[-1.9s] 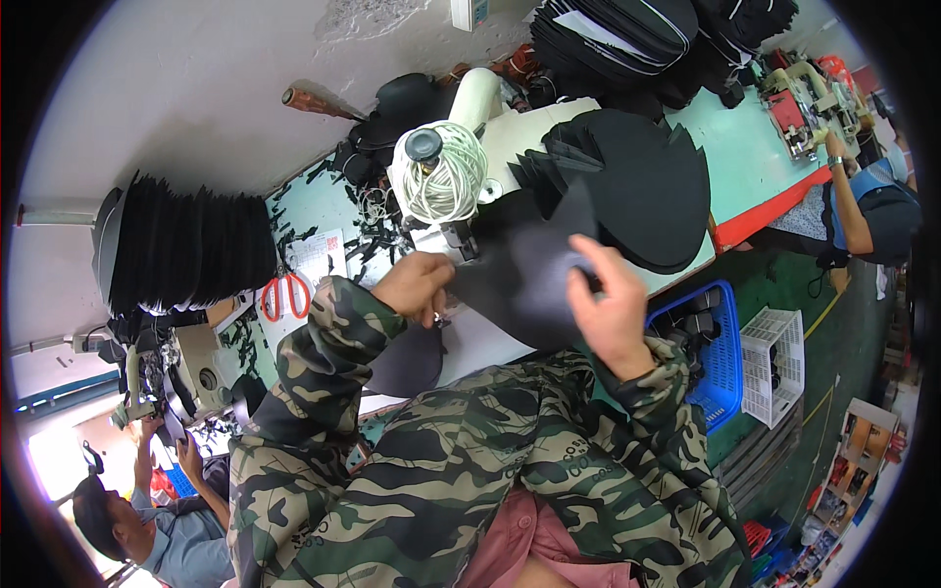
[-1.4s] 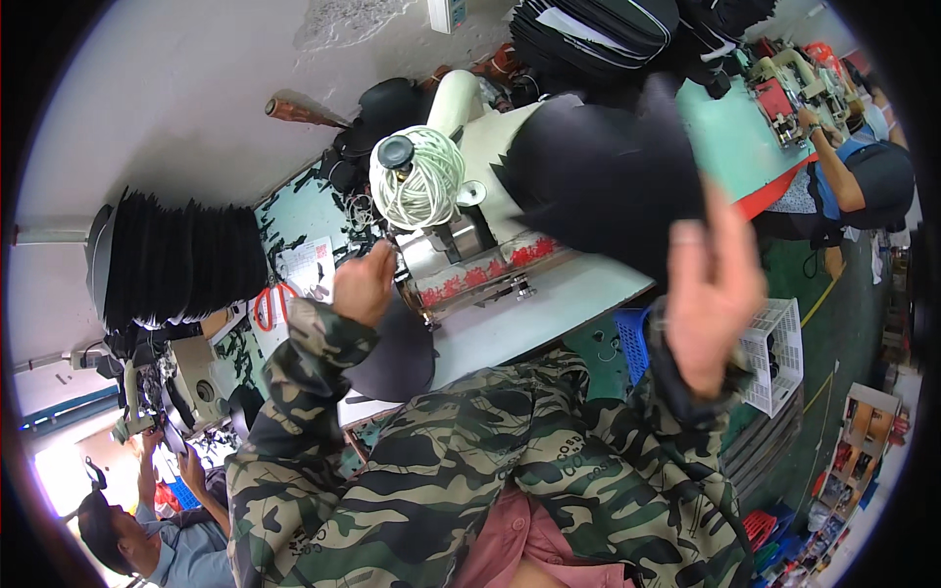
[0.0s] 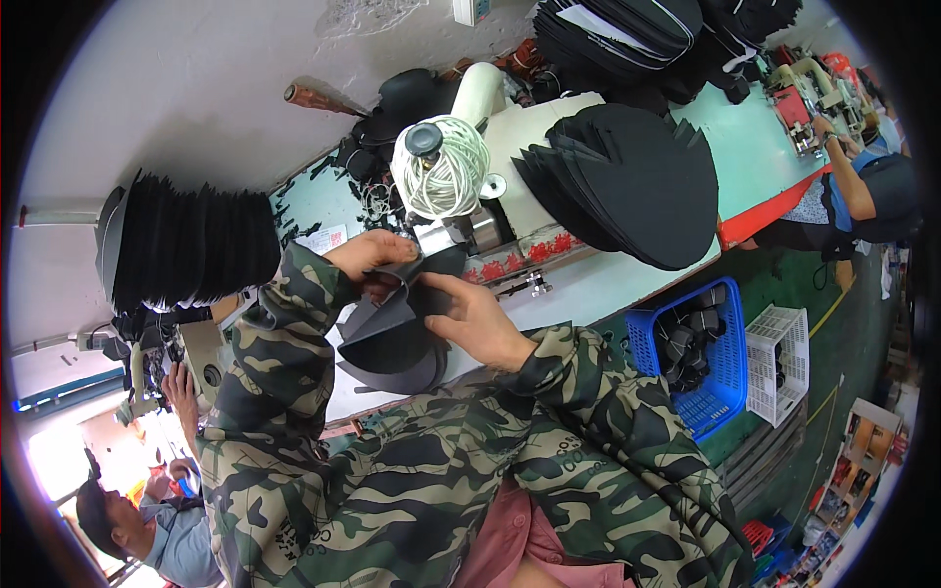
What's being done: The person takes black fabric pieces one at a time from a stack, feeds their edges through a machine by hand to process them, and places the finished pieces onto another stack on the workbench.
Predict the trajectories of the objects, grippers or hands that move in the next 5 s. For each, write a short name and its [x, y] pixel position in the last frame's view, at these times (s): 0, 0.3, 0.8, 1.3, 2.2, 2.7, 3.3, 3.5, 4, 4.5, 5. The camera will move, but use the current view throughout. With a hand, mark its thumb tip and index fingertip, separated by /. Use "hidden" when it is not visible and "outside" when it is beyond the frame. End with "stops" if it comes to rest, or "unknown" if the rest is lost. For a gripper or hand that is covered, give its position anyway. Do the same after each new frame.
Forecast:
black fabric piece: [400, 316] [493, 284] [537, 270] [618, 179] [649, 182] [649, 182] [649, 182] [649, 182] [649, 182] [649, 182] hidden
black fabric piece: [412, 378] [412, 378] [412, 378] [412, 378] [482, 344] [403, 323] [500, 285] [519, 283] [498, 259] [770, 175] [646, 180]
left hand: [413, 246]/[412, 263] [461, 250]/[457, 255] [453, 267]/[463, 267] [402, 261]/[401, 264] [454, 352]/[460, 338] [414, 261]/[415, 275] [464, 253]/[458, 255] [470, 273]/[477, 268] [446, 247]/[448, 264] [378, 311]/[366, 292] [380, 320]/[377, 307]
right hand: [431, 323]/[425, 281] [513, 279]/[504, 259] [581, 273]/[579, 244] [687, 226]/[715, 171] [529, 363]/[502, 348] [434, 337]/[422, 300] [519, 274]/[507, 255] [566, 291]/[550, 275] [528, 275]/[519, 244] [760, 246]/[782, 199] [483, 196]/[500, 133]

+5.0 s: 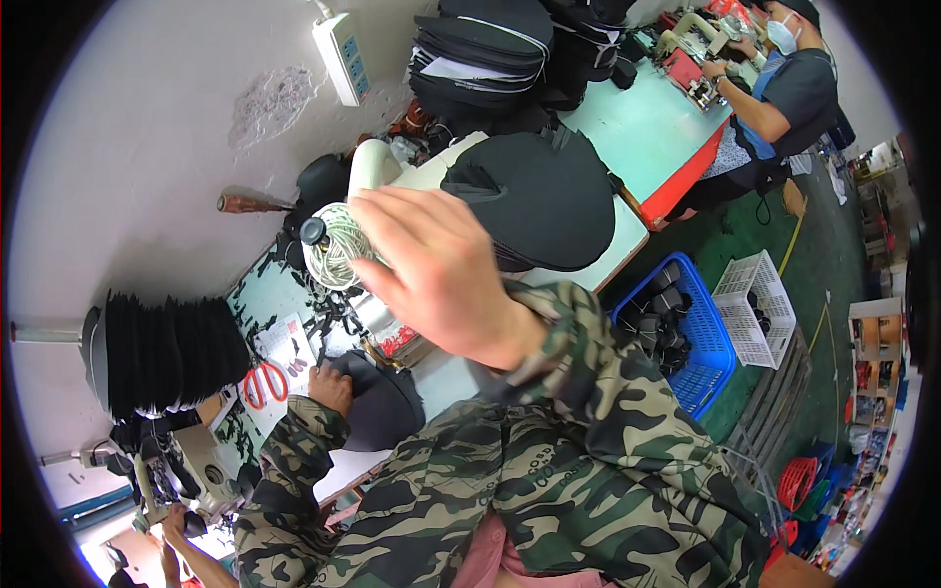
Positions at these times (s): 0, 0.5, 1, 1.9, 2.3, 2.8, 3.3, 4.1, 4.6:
black fabric piece: [379, 403] [365, 367] [338, 382] [428, 301] [414, 288] [502, 171] [509, 196] stops
black fabric piece: hidden hidden hidden [382, 413] [382, 413] [387, 410] [396, 415] [356, 378] [449, 315]
left hand: [352, 393]/[346, 382] [404, 379]/[408, 365] [357, 331]/[363, 341] [398, 334]/[412, 329] [388, 303]/[394, 317] [366, 388]/[363, 368] [387, 399]/[387, 393] [353, 313]/[345, 335] [397, 330]/[409, 330]
right hand: [373, 261]/[366, 207] [454, 350]/[426, 334] [387, 391]/[370, 362] [497, 294]/[481, 281] [453, 291]/[438, 263] [556, 233]/[537, 197] [481, 390]/[456, 379] [391, 375]/[371, 345] [487, 296]/[471, 279]

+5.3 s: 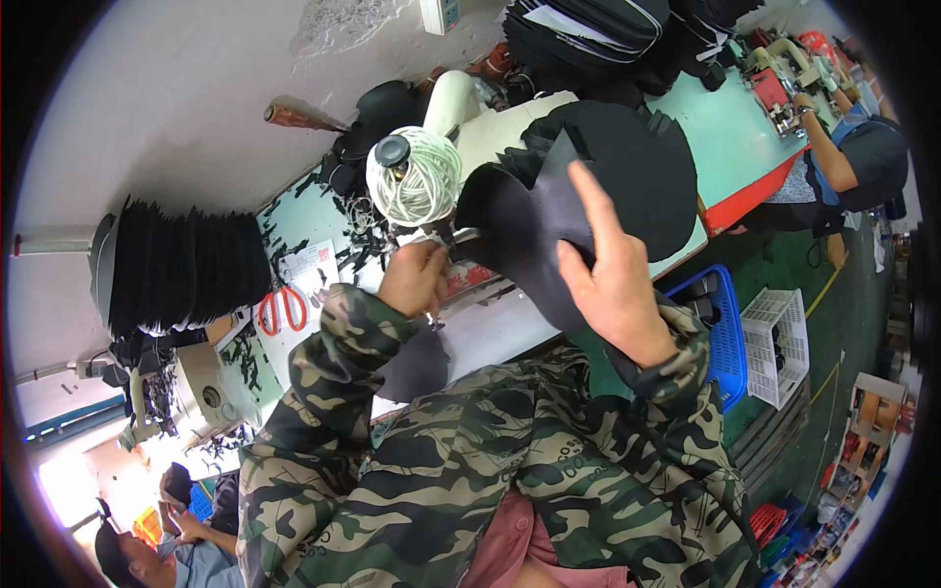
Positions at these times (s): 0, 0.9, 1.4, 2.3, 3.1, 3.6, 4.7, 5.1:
black fabric piece: [532, 232] [628, 177] [628, 177] [628, 177] [628, 177] hidden hidden hidden
black fabric piece: [415, 367] [411, 372] [393, 333] [530, 263] [718, 156] [630, 178] stops
black fabric piece: hidden hidden hidden [402, 369] [402, 369] [405, 367] [380, 323] [497, 295]
left hand: [436, 251]/[439, 268] [406, 363]/[407, 354] [400, 277]/[403, 290] [452, 294]/[466, 297] [386, 275]/[381, 267] [388, 344]/[384, 336] [398, 263]/[402, 275] [465, 272]/[463, 273]
right hand: [577, 237]/[589, 164] [527, 343]/[510, 319] [428, 343]/[415, 309] [583, 261]/[573, 243] [737, 229]/[763, 177] [514, 339]/[503, 318] [425, 331]/[410, 301] [513, 279]/[498, 264]

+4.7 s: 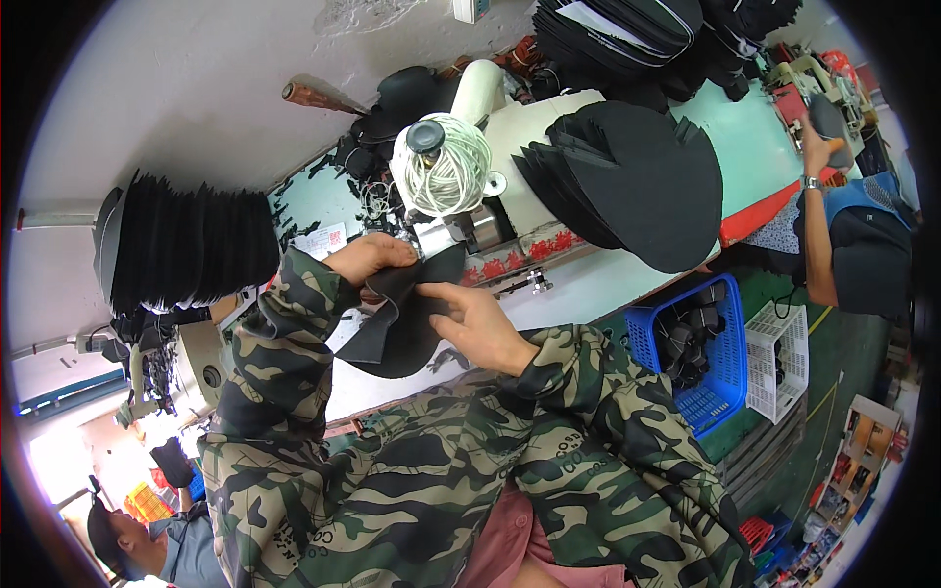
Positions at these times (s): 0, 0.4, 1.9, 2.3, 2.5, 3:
black fabric piece: [400, 315] [520, 293] [701, 157] hidden hidden hidden
stack of black fabric pieces: [634, 188] [634, 188] [634, 188] [620, 187] [600, 192] [535, 374]
left hand: [412, 251]/[415, 264] [479, 265]/[477, 266] [510, 279]/[513, 268] [530, 190]/[505, 171] [542, 181]/[508, 152] [459, 303]/[471, 249]
right hand: [435, 322]/[421, 290] [528, 276]/[513, 259] [689, 238]/[677, 193] [687, 173]/[673, 166] [645, 199]/[626, 174] [705, 271]/[621, 253]

